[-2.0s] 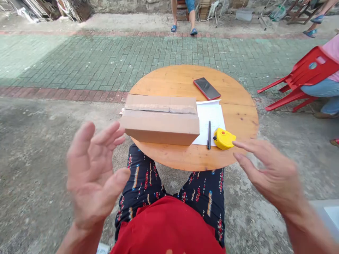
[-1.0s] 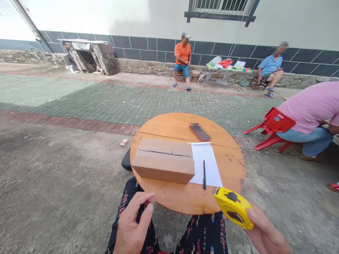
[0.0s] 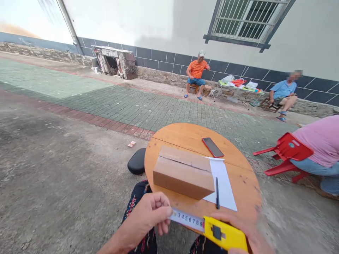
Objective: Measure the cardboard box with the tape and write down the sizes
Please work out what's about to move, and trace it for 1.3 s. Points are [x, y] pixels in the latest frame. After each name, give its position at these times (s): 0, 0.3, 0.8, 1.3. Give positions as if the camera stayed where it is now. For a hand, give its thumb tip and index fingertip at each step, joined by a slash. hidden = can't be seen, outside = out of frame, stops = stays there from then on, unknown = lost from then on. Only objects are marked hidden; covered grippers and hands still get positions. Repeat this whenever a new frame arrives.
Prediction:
yellow tape measure: [225, 236] [243, 182] [238, 166] [238, 167]
left hand: [176, 210]/[168, 213] [155, 150]/[151, 157] [162, 148]/[157, 152] [168, 150]/[161, 154]
right hand: [224, 253]/[209, 219] [242, 188]/[231, 172] [234, 167]/[226, 162] [236, 168]/[226, 163]

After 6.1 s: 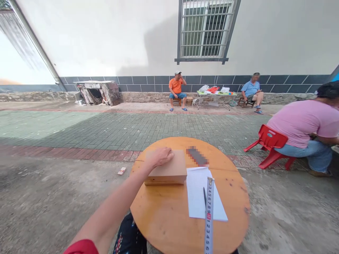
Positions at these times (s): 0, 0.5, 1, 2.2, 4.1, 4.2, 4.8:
yellow tape measure: hidden hidden [163, 228] [164, 228] [161, 178] [159, 177] [156, 159]
brown cardboard box: [166, 168] [159, 186] [151, 188] [151, 188] [151, 188] [151, 188] [151, 175]
left hand: [171, 154]/[169, 157] [160, 164]/[163, 159] [152, 166]/[158, 162] [159, 171]/[166, 168] [131, 214]/[137, 212] [131, 214]/[137, 211] unknown

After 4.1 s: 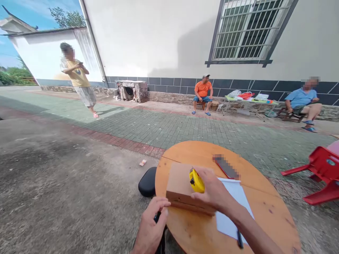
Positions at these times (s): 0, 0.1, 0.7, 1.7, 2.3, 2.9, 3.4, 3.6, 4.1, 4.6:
yellow tape measure: [197, 181] [194, 181] [191, 161] stops
brown cardboard box: [188, 189] [188, 189] [185, 175] [179, 169] stops
black pen: [239, 238] [239, 238] [239, 238] [267, 221] [287, 253] [308, 243] [279, 239] [269, 232] [254, 222] [251, 221]
right hand: [196, 197]/[192, 172] [193, 193]/[189, 170] [208, 188]/[205, 182] [265, 227]/[257, 223] [271, 240]/outside [291, 238]/[290, 244] [257, 226]/[252, 226] [250, 223]/[244, 222] [238, 216]/[236, 221] [237, 216]/[235, 221]

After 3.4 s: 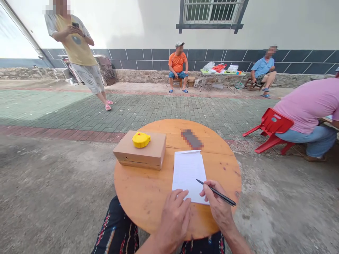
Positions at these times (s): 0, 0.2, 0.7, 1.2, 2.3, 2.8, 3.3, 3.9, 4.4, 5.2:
black pen: [216, 193] [212, 190] [206, 186] stops
left hand: [184, 207]/[191, 203] [186, 205]/[194, 204] [187, 205]/[193, 199] stops
right hand: [205, 185]/[204, 185] [201, 183]/[198, 183] [193, 180]/[193, 184] stops

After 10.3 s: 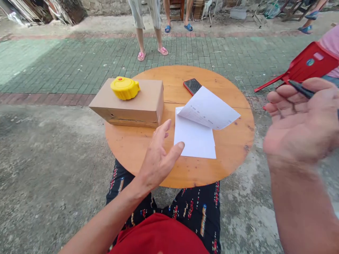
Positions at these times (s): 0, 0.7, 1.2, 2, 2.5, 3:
black pen: [307, 92] [252, 131] [230, 147] [203, 147] [201, 152] [179, 139]
left hand: [181, 143]/[171, 121] [188, 142]/[192, 140] [186, 157]/[193, 156] [171, 163]/[179, 159] [180, 147]/[196, 129] [174, 165]/[175, 166]
right hand: [310, 96]/[299, 86] [239, 120]/[228, 120] [213, 140]/[209, 139] [209, 143]/[200, 138] [201, 149]/[196, 147] [183, 137]/[178, 136]

